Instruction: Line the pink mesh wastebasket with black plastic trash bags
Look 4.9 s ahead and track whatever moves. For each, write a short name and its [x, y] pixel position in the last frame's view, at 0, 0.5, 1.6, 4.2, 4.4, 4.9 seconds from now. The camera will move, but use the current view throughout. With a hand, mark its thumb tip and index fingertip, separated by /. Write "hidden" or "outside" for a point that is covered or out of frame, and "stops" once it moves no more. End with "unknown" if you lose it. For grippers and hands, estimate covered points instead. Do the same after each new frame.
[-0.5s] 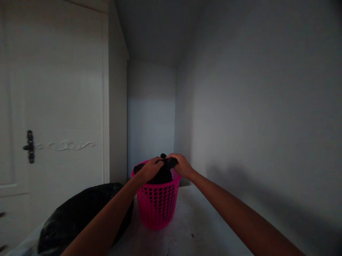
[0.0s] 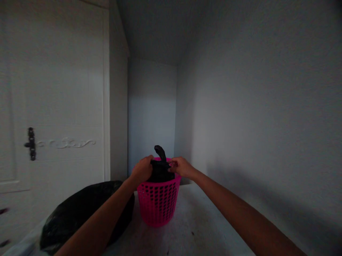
small black plastic trash bag: [160, 171] [158, 168] [156, 187] [159, 184] [160, 184] [159, 181]
left hand: [151, 165]/[157, 163] [144, 155]/[147, 156] unknown
right hand: [169, 172]/[165, 167] [174, 168]/[168, 163] [192, 176]/[189, 171] [180, 189]/[178, 190] [182, 189]/[180, 187] [184, 188]/[183, 186]

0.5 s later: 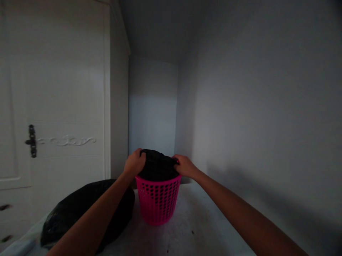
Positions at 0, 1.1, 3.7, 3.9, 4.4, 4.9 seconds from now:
small black plastic trash bag: [158, 166] [156, 186] [159, 182] [160, 182] [159, 179] [159, 179]
right hand: [175, 166]/[169, 162] [192, 175]/[190, 170] [180, 188]/[178, 188] [182, 187]/[180, 186] [184, 187]/[183, 185] [179, 194]/[181, 184]

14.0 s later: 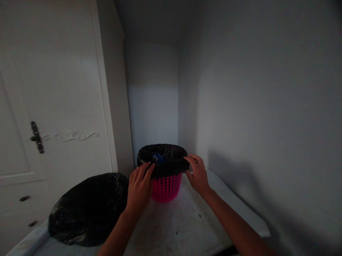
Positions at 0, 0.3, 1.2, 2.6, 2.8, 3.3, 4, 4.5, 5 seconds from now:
small black plastic trash bag: [163, 161] [162, 156] [163, 156] [156, 140] [159, 127] [205, 129] [199, 180] [201, 192] [197, 195]
left hand: [149, 177]/[155, 165] [151, 165]/[152, 163] [148, 160]/[143, 155] [146, 155]/[138, 142] [147, 143]/[135, 125] [213, 161]/[203, 125] [174, 196]/[172, 182] [186, 190]/[181, 177] [196, 211]/[193, 192]
right hand: [184, 167]/[183, 158] [185, 158]/[181, 158] [176, 147]/[177, 142] [170, 109]/[169, 114] [181, 93]/[177, 95] [216, 77]/[208, 84] [216, 132]/[217, 137] [207, 148]/[207, 134] [192, 224]/[178, 205]

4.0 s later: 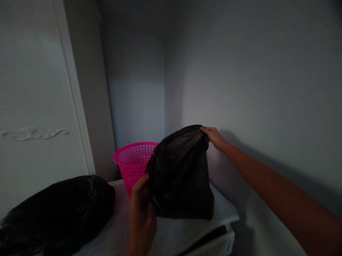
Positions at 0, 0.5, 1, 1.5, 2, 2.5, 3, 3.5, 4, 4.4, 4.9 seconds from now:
small black plastic trash bag: [181, 176] [181, 187] [178, 191] [179, 201] [179, 211] [173, 214] [173, 217] [172, 221] [175, 223] [176, 220] [172, 220]
left hand: [153, 197]/[150, 181] [165, 188]/[161, 175] [174, 209]/[173, 189] [172, 201]/[159, 183] [174, 192]/[173, 187] [155, 190]/[157, 192] [156, 187]/[161, 185] [163, 188]/[164, 188] [166, 209]/[173, 191] [161, 197]/[165, 190] [160, 186]/[162, 189]
right hand: [198, 128]/[199, 133] [189, 144]/[189, 130] [171, 223]/[158, 204] [179, 165]/[179, 169] [178, 203]/[169, 184] [176, 172]/[177, 188] [170, 180]/[163, 190] [161, 199]/[160, 193] [162, 190]/[166, 195] [169, 209]/[161, 206] [170, 205]/[157, 198]

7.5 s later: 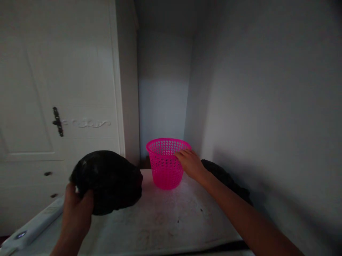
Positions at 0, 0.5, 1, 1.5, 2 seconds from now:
large black plastic trash bag: [104, 153] [100, 114] [174, 121] [171, 150] [172, 160]
pink mesh wastebasket: [168, 164] [169, 175] [172, 180] stops
right hand: [180, 159]/[174, 157] [175, 175]/[175, 169] [183, 129]/[182, 128] [199, 141]/[201, 142] [208, 158]/[209, 157]

